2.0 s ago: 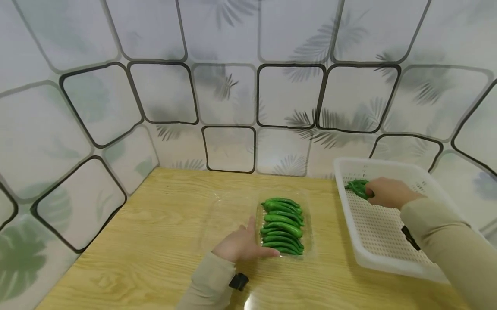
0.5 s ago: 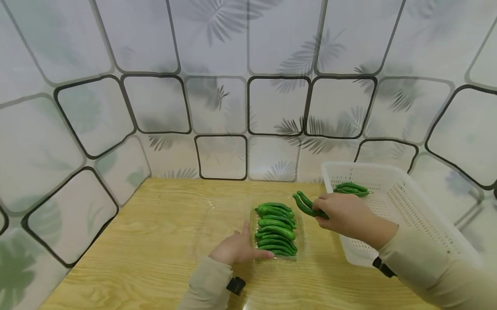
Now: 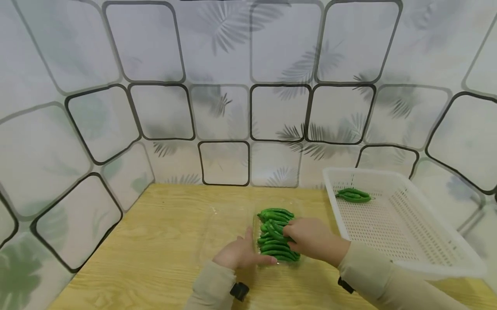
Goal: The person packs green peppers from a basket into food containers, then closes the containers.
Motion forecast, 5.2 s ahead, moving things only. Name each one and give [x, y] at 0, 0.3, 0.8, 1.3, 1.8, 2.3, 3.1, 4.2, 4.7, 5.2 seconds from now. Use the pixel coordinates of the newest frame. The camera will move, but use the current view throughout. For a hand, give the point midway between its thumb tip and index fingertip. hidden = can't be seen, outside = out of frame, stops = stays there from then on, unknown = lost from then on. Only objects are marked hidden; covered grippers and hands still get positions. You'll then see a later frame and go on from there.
small bunch of green peppers: [279, 232] [274, 236] [272, 240] [271, 239] [271, 238] [276, 239] stops
pair of green peppers: [354, 195] [354, 195] [354, 195] [354, 195] [354, 195] [354, 195] [351, 195] [355, 202] [359, 201] [364, 200]
right hand: [291, 243] [283, 246] [279, 246] [276, 245] [273, 237] [304, 194] [359, 198] [366, 211] unknown

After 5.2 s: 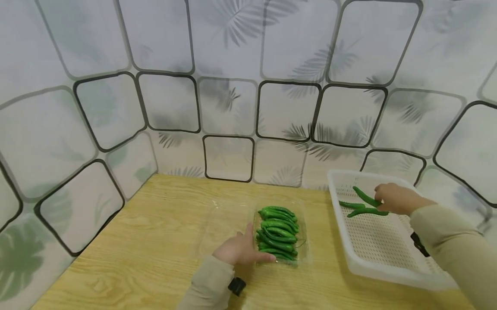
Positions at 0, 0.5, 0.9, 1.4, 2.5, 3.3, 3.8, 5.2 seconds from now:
pair of green peppers: [369, 204] [368, 197] [354, 192] [317, 198] [275, 243] [270, 245] [277, 246] [277, 246]
right hand: [377, 210] [377, 204] [362, 200] [327, 208] [282, 249] [280, 255] [315, 193] unknown

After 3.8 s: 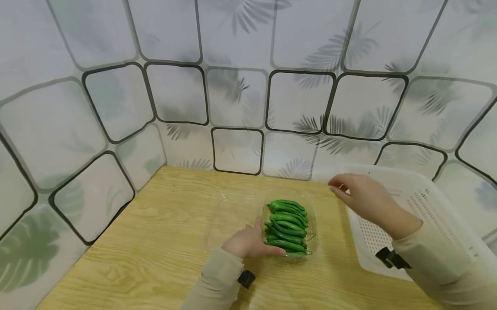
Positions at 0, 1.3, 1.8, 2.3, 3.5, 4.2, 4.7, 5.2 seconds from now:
clear plastic clamshell container: [287, 227] [287, 227] [287, 227] [287, 227] [287, 227] [286, 236] [280, 245] [273, 246]
left hand: [270, 233] [271, 233] [271, 233] [271, 234] [271, 234] [264, 233] [255, 221] [239, 199]

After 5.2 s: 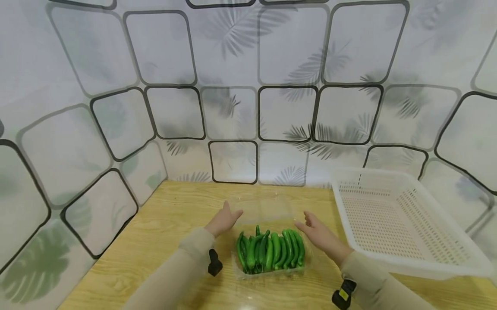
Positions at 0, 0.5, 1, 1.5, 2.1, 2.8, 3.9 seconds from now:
clear plastic clamshell container: [269, 248] [272, 243] [276, 245] [277, 245] [277, 248] [280, 235] [279, 228]
left hand: [236, 206] [236, 193] [236, 200] [239, 222] [240, 263] [247, 252] [246, 244]
right hand: [299, 216] [310, 212] [317, 211] [321, 240] [319, 266] [317, 251] [314, 245]

